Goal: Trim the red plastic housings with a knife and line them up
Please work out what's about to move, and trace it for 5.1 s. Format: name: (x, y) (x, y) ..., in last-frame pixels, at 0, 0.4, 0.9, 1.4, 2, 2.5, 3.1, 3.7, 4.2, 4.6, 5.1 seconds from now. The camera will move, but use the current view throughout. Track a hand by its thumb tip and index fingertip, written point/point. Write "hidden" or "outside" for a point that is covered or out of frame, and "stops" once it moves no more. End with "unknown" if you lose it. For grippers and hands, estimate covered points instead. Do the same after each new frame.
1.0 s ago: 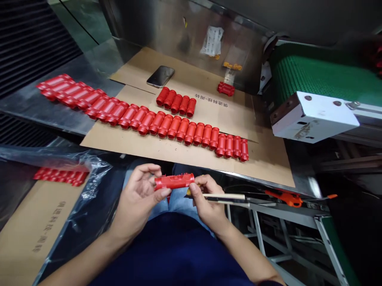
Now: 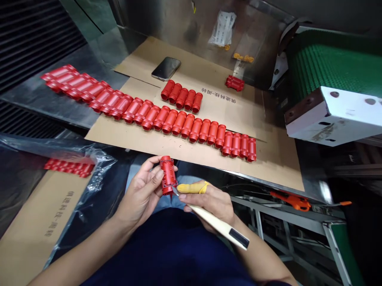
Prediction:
knife with a pale wooden handle: (213, 220) (215, 218) (217, 220) (210, 229) (220, 206) (201, 211) (201, 211) (201, 212) (222, 178) (214, 184) (211, 211)
red plastic housing: (168, 175) (168, 176) (164, 174) (161, 173) (165, 173) (164, 177) (164, 177) (164, 178) (168, 188) (158, 179) (156, 179)
left hand: (167, 169)/(165, 160) (167, 169)/(165, 160) (163, 169)/(160, 159) (162, 172)/(154, 157) (166, 174)/(159, 164) (170, 184)/(164, 177) (169, 184)/(163, 177) (170, 183)/(163, 178) (166, 178)/(172, 163) (163, 185)/(163, 167) (164, 182)/(161, 171)
right hand: (184, 209)/(178, 199) (186, 208)/(180, 199) (186, 210)/(180, 199) (181, 209)/(173, 198) (196, 190)/(193, 180) (179, 193)/(173, 183) (179, 195)/(173, 184) (176, 195)/(172, 186) (197, 171)/(194, 170) (181, 181)/(183, 182) (183, 198)/(176, 188)

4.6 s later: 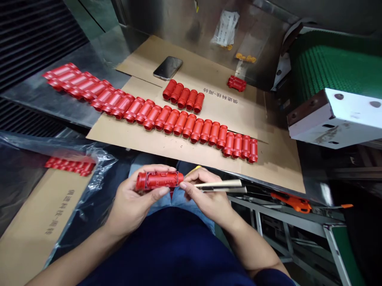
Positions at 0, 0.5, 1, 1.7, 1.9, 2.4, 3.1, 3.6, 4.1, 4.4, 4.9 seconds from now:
knife with a pale wooden handle: (215, 186) (213, 213) (214, 213) (211, 211) (214, 186) (210, 204) (202, 218) (228, 214) (207, 205) (206, 206) (210, 211)
red plastic housing: (159, 180) (157, 180) (154, 179) (159, 176) (160, 180) (153, 175) (157, 171) (160, 178) (167, 184) stops
left hand: (164, 187)/(164, 168) (165, 183)/(162, 171) (162, 183)/(159, 172) (163, 178)/(157, 160) (168, 187)/(157, 160) (160, 181)/(149, 157) (156, 171)/(157, 149) (158, 175)/(164, 159) (169, 185)/(166, 171) (169, 185)/(166, 171) (171, 187)/(166, 173)
right hand: (182, 182)/(184, 184) (184, 200)/(177, 190) (185, 200)/(179, 190) (185, 197)/(177, 191) (189, 183)/(186, 178) (216, 214)/(197, 222) (172, 208)/(163, 197) (193, 193)/(188, 184) (179, 191)/(174, 181) (180, 191)/(175, 181) (184, 191)/(177, 184)

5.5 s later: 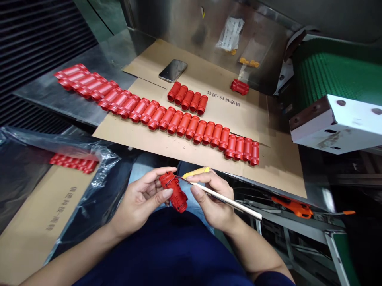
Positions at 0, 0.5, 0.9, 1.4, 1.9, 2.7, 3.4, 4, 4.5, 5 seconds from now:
knife with a pale wooden handle: (222, 198) (222, 196) (224, 204) (217, 207) (234, 201) (262, 205) (279, 187) (233, 188) (224, 202) (230, 226)
red plastic housing: (174, 191) (172, 190) (171, 188) (171, 189) (169, 189) (213, 106) (210, 107) stops
red plastic housing: (239, 89) (239, 89) (239, 89) (239, 89) (239, 89) (239, 89) (244, 92) (189, 178) (179, 180) (172, 177)
left hand: (173, 189)/(176, 171) (173, 189)/(174, 170) (169, 186)/(170, 167) (169, 187)/(171, 167) (167, 181)/(172, 166) (226, 102)/(220, 96) (246, 99)/(244, 92) (182, 169)/(176, 175) (177, 182)/(172, 169) (170, 172)/(170, 162)
right hand: (191, 186)/(186, 181) (191, 185)/(186, 181) (191, 191)/(187, 185) (185, 193)/(183, 184) (243, 221)/(218, 215) (235, 183)/(233, 182) (255, 168)/(246, 175) (207, 176)/(207, 182) (195, 188)/(195, 194) (199, 202)/(196, 193)

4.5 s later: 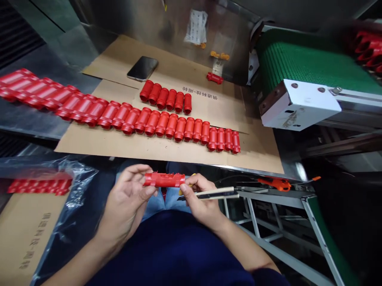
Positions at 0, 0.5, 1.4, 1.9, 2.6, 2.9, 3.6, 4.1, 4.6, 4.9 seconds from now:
knife with a pale wooden handle: (210, 193) (215, 214) (206, 215) (206, 211) (196, 208) (189, 211) (193, 211) (194, 212) (204, 171) (196, 179)
red plastic housing: (165, 180) (157, 179) (156, 180) (157, 181) (155, 182) (152, 182) (153, 183) (155, 185) (156, 195) (146, 187)
left hand: (160, 183)/(153, 171) (152, 174)/(151, 164) (151, 173)/(152, 166) (152, 175)/(153, 167) (154, 183)/(145, 177) (156, 186)/(149, 184) (156, 188)/(150, 183) (156, 189)/(151, 183) (153, 184)/(161, 170) (140, 188)/(149, 171)
right hand: (180, 185)/(182, 191) (184, 197)/(180, 190) (175, 210)/(166, 201) (174, 212)/(167, 203) (173, 193)/(166, 183) (165, 197)/(156, 187) (169, 197)/(160, 187) (166, 202)/(158, 193) (175, 174)/(175, 174) (164, 185)/(169, 188)

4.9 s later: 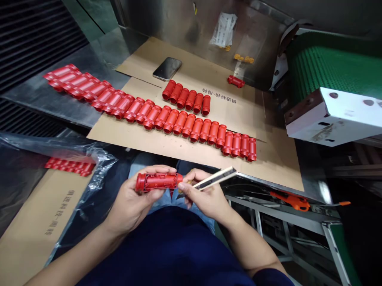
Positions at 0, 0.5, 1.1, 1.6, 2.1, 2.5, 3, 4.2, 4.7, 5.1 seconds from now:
knife with a pale wooden handle: (209, 182) (207, 222) (197, 228) (220, 209) (202, 182) (194, 178) (227, 189) (209, 213) stops
red plastic housing: (159, 182) (156, 173) (149, 174) (157, 173) (162, 179) (164, 178) (163, 176) (156, 176) stops
left hand: (157, 182)/(164, 167) (157, 170)/(159, 157) (161, 178)/(145, 156) (157, 168)/(160, 156) (162, 175)/(164, 158) (161, 173)/(166, 159) (161, 167)/(170, 163) (161, 178)/(156, 166) (161, 177)/(155, 166) (160, 177)/(154, 159)
right hand: (177, 183)/(182, 186) (176, 209)/(169, 197) (173, 204)/(165, 193) (193, 192)/(189, 189) (168, 194)/(164, 193) (173, 188)/(173, 192) (194, 181)/(192, 178) (181, 197)/(176, 184) (182, 198)/(178, 185) (181, 195)/(174, 188)

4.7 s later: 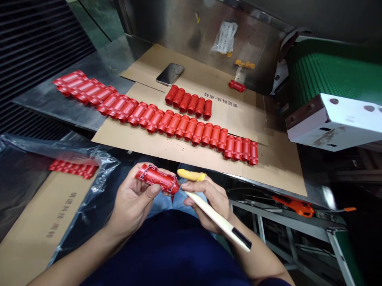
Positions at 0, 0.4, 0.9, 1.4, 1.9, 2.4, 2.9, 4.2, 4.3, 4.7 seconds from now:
knife with a pale wooden handle: (215, 216) (212, 217) (199, 179) (213, 211) (203, 212) (203, 214) (204, 214) (207, 221) (207, 221) (193, 234)
red plastic housing: (158, 179) (159, 179) (155, 181) (163, 183) (164, 185) (165, 186) (164, 186) (165, 188) (165, 188) (159, 187)
left hand: (163, 181)/(158, 170) (162, 180)/(157, 163) (168, 191)/(151, 166) (160, 184)/(156, 167) (166, 189)/(164, 175) (168, 189)/(165, 176) (171, 189)/(166, 176) (172, 191)/(165, 177) (172, 191)/(165, 177) (173, 192)/(160, 182)
right hand: (184, 202)/(180, 189) (183, 199)/(176, 191) (190, 183)/(183, 187) (184, 197)/(179, 187) (176, 197)/(170, 188) (176, 199)/(171, 189) (177, 200)/(172, 190) (179, 202)/(174, 193) (179, 201)/(175, 192) (170, 199)/(164, 192)

